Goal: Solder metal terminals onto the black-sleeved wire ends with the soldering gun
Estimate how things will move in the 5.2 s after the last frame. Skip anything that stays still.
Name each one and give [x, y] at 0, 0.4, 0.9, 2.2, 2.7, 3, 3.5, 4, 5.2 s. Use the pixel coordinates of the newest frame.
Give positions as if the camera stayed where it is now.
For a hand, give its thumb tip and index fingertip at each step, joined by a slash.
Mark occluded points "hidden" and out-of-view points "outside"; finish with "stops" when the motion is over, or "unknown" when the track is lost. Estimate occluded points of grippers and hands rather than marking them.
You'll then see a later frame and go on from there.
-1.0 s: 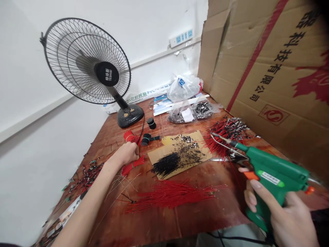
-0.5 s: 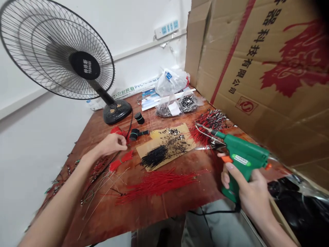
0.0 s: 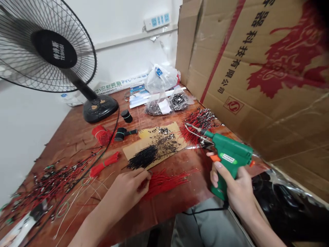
green rubber band: hidden hidden hidden hidden hidden [151, 178] [159, 181] [157, 181] [151, 183]
left hand: [146, 180]/[150, 184] [155, 169]/[160, 171] [157, 174]/[160, 174] [157, 183]/[160, 183] [157, 177]/[153, 180] [152, 172]/[150, 176] [159, 183]/[160, 178] [163, 182]/[164, 178] [147, 179]/[147, 182]
right hand: [216, 162]/[212, 160] [215, 163]/[214, 168] [215, 163]/[212, 164] unknown

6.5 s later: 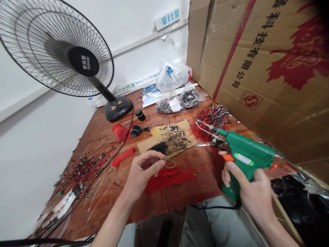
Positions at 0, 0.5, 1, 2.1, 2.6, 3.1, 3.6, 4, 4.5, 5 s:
green soldering gun: [244, 154] [243, 154] [243, 155] [242, 154] [242, 153] [242, 154] [242, 153] [241, 154] [240, 153] [239, 162]
green rubber band: [170, 164] [81, 158] hidden [94, 187] stops
left hand: [164, 162]/[164, 159] [109, 150]/[109, 150] [115, 153]/[116, 150] [175, 167]/[175, 168] [176, 166]/[175, 169] [174, 161]/[178, 158] [174, 160]/[178, 159] [179, 154]/[179, 155] [179, 153]/[181, 152] [177, 150]/[179, 148]

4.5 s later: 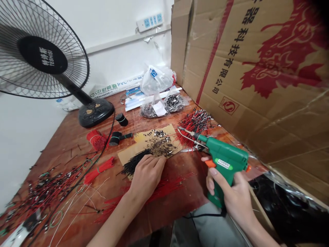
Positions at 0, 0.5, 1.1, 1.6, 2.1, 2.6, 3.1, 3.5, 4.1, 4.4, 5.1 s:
green soldering gun: [223, 159] [222, 168] [222, 167] [220, 167] [218, 167] [217, 167] [217, 166] [217, 166] [234, 170] [248, 171] [247, 171]
left hand: [164, 162]/[167, 161] [162, 159]/[165, 156] [163, 158]/[166, 156] [164, 157]/[166, 156] [163, 158]/[166, 157] [163, 158]/[166, 156] [164, 158]/[166, 156] [164, 157]/[166, 156] [163, 156]/[165, 155] [168, 147]/[169, 147] [153, 129]/[155, 127]
right hand: [212, 167]/[206, 161] [210, 179]/[206, 172] [212, 178]/[208, 174] [213, 179]/[213, 187] [213, 179]/[214, 187] [212, 178]/[214, 186] [212, 177]/[216, 187] [212, 177]/[214, 186] [223, 177]/[216, 172] [232, 175]/[224, 164] [232, 175]/[223, 163]

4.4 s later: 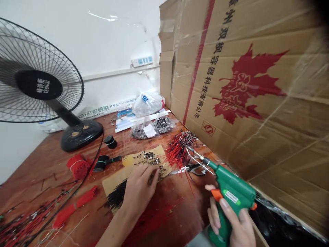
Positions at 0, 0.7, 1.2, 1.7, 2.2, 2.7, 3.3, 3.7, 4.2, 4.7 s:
left hand: [159, 170]/[159, 171] [144, 152]/[146, 150] [158, 162]/[159, 163] [157, 164]/[159, 165] [156, 159]/[160, 159] [158, 171]/[157, 169] [155, 179]/[156, 180] [156, 178]/[157, 177] [157, 176]/[156, 177] [158, 179]/[158, 180]
right hand: [219, 197]/[212, 185] [219, 197]/[211, 185] [217, 197]/[212, 183] [217, 201]/[211, 187] stops

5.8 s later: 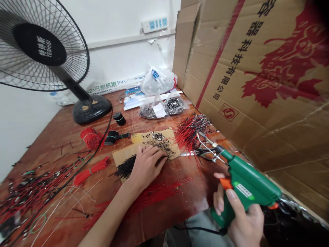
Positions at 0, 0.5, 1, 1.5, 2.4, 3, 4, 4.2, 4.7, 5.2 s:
green soldering gun: [244, 184] [243, 184] [243, 184] [243, 184] [243, 184] [241, 183] [224, 174] [221, 167] [218, 163] [220, 163]
left hand: [167, 157]/[167, 156] [149, 178]/[149, 182] [152, 174]/[156, 176] [149, 178]/[148, 179] [146, 164]/[149, 161] [164, 156]/[163, 156] [159, 157]/[157, 162] [161, 159]/[162, 160] [163, 160]/[164, 161] [164, 159]/[164, 161]
right hand: [228, 187]/[222, 173] [228, 187]/[220, 175] [228, 188]/[221, 174] [227, 188]/[220, 174] [227, 188]/[220, 175] [223, 189]/[219, 175] [215, 185]/[210, 178] [213, 178]/[213, 182] [212, 174]/[210, 177] [217, 176]/[212, 176]

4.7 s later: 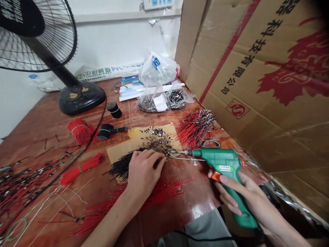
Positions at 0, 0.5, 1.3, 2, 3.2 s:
right hand: [218, 175]/[214, 177] [224, 177]/[217, 176] [221, 180]/[220, 185] [220, 180]/[220, 187] [219, 183]/[221, 190]

